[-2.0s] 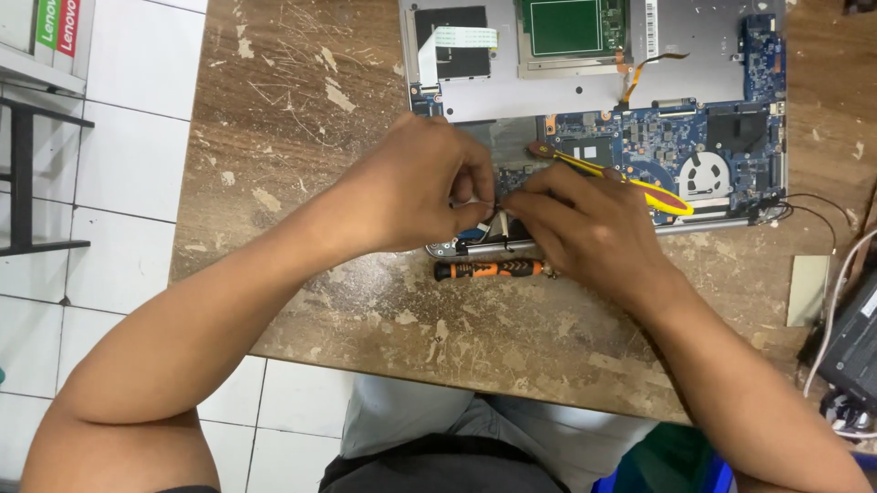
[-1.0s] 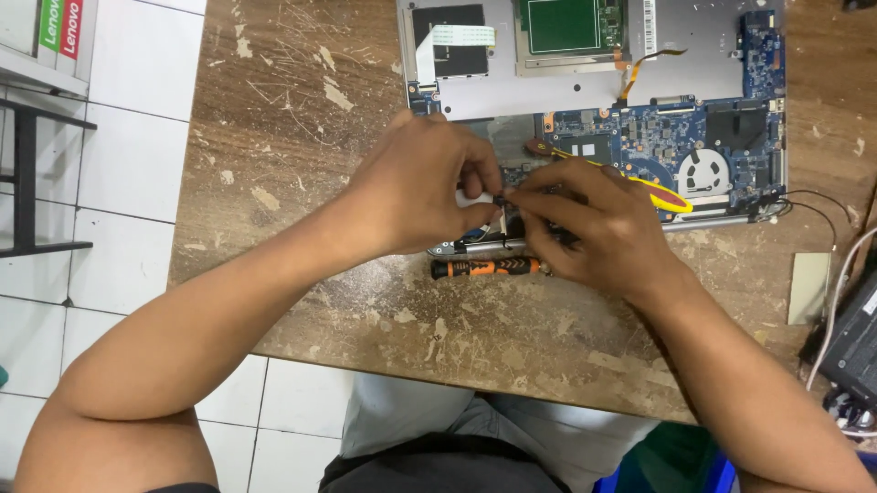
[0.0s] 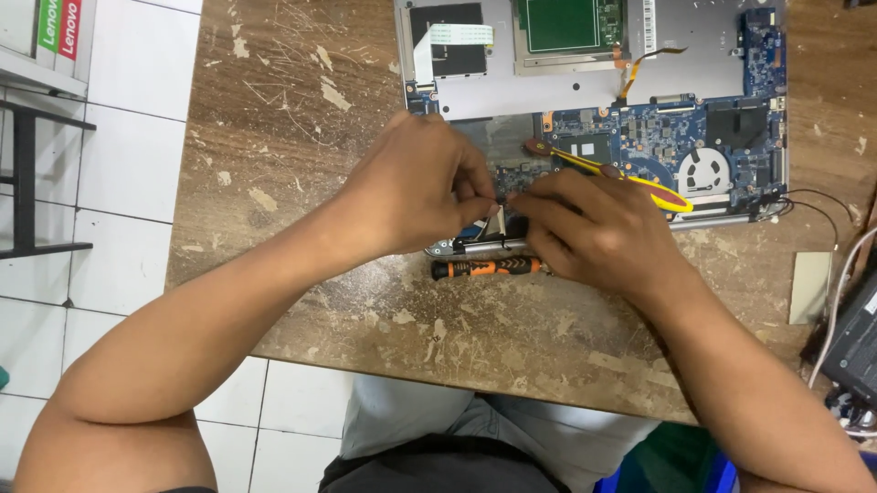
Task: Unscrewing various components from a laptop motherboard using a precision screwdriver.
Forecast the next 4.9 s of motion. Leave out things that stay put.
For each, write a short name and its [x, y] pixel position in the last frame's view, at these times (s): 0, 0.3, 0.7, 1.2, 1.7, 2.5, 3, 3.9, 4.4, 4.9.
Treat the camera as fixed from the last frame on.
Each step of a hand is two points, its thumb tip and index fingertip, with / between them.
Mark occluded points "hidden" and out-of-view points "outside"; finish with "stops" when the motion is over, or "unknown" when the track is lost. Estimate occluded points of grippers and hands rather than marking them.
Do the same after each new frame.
orange and black precision screwdriver: [493, 267] [493, 267] [493, 267] [497, 265] [529, 241] [645, 165] [638, 150] [605, 173] stops
yellow toothbrush: [611, 173] [611, 173] [611, 173] [611, 173] [611, 173] [611, 173] [657, 150] [634, 145] stops
left hand: [489, 206]/[491, 215] [489, 208]/[488, 219] [489, 207]/[487, 217] [493, 207]/[486, 220] [494, 211]/[491, 217] [512, 223]/[504, 206] [498, 213]/[499, 207] [499, 219]/[478, 226] [495, 221]/[479, 231] [498, 218]/[489, 203]
right hand: [538, 207]/[516, 203] [543, 212]/[520, 209] [537, 211]/[514, 205] [527, 284]/[531, 259] [582, 256]/[574, 246] [572, 215]/[582, 185] [563, 170]/[572, 154] [535, 189]/[547, 174] stops

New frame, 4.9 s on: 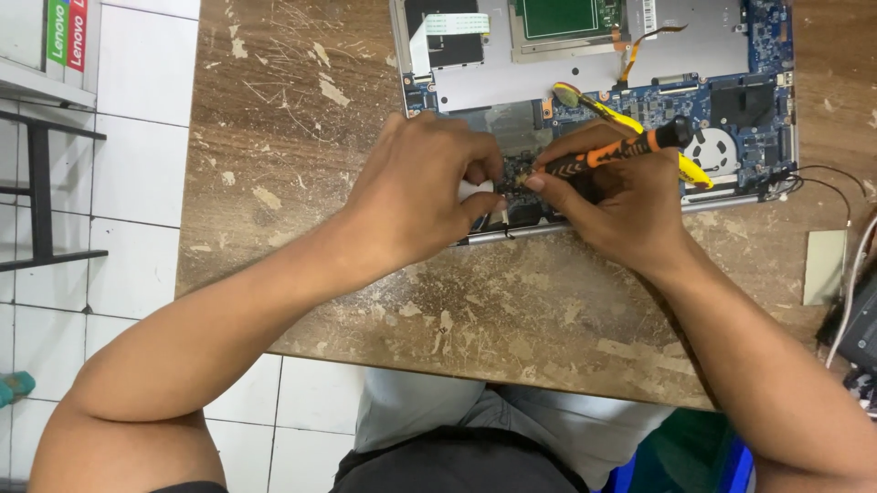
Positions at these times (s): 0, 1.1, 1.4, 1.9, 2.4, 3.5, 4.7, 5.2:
left hand: [501, 206]/[491, 191] [488, 199]/[476, 222] [491, 206]/[476, 226] [488, 206]/[474, 226] [492, 208]/[481, 222] [491, 177]/[500, 181] [486, 183]/[498, 188] [488, 182]/[498, 192]

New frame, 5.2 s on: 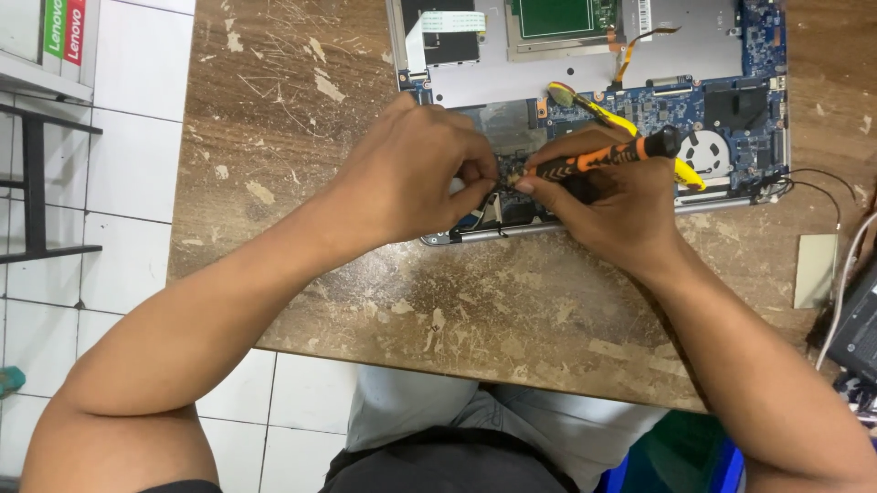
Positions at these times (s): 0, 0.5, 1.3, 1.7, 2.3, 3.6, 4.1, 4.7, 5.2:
left hand: [482, 180]/[491, 190] [483, 181]/[479, 198] [480, 185]/[485, 193] [484, 183]/[484, 191] [482, 184]/[491, 189] [484, 185]/[490, 191] [494, 195]/[492, 186] [494, 204]/[490, 189] [481, 201]/[485, 205]

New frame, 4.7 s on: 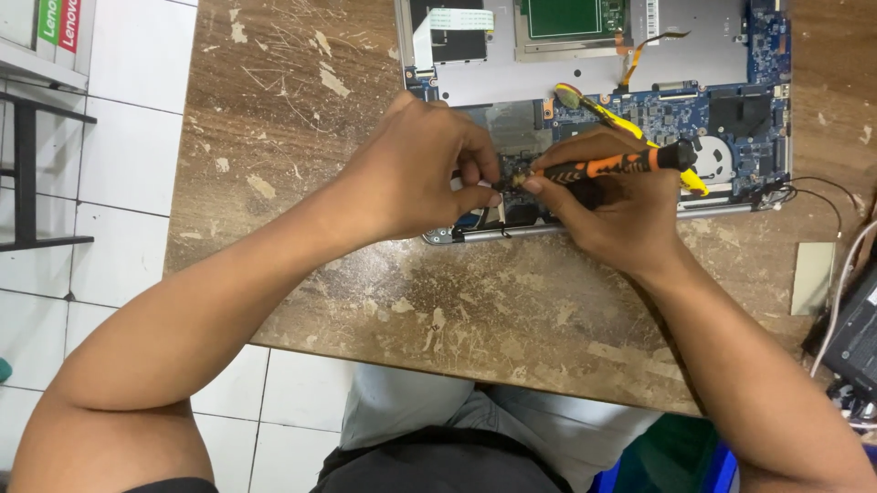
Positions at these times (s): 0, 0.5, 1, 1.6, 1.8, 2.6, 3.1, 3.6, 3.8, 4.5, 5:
left hand: [498, 205]/[494, 190] [486, 201]/[490, 205] [492, 209]/[499, 202] [464, 229]/[501, 203] [441, 244]/[489, 216] [439, 264]/[499, 197] [434, 271]/[506, 204] [488, 260]/[482, 216] [488, 236]/[507, 148] [483, 224]/[507, 154] [488, 226]/[507, 152]

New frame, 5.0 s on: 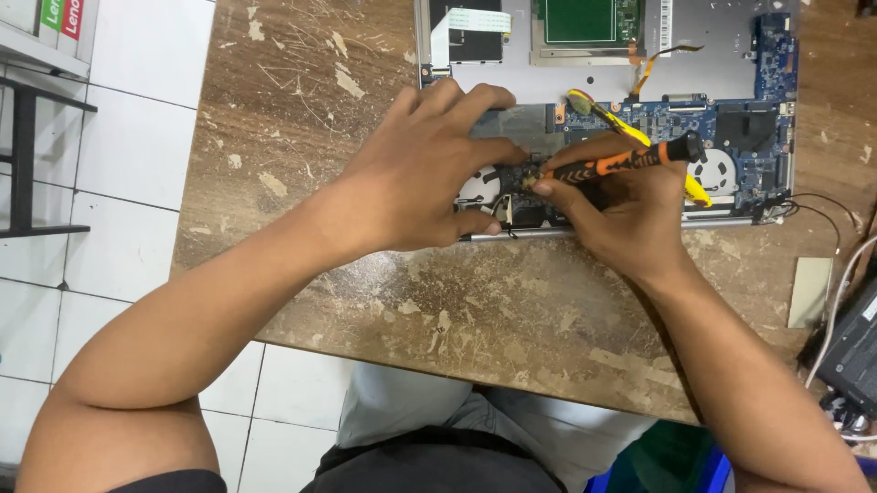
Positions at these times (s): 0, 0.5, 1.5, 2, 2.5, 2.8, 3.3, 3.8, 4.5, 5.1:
orange and black precision screwdriver: [608, 164] [606, 168] [609, 172] [609, 173] [607, 173] [608, 174] [610, 172] [612, 175] [611, 173] [608, 185]
left hand: [495, 230]/[516, 158] [493, 235]/[519, 156] [504, 213]/[496, 175] [506, 217]/[500, 179] [509, 219]/[504, 196] [503, 206]/[495, 197] [506, 192]/[503, 195] [510, 187]/[500, 183] [510, 189]/[499, 188] [508, 196]/[499, 193]

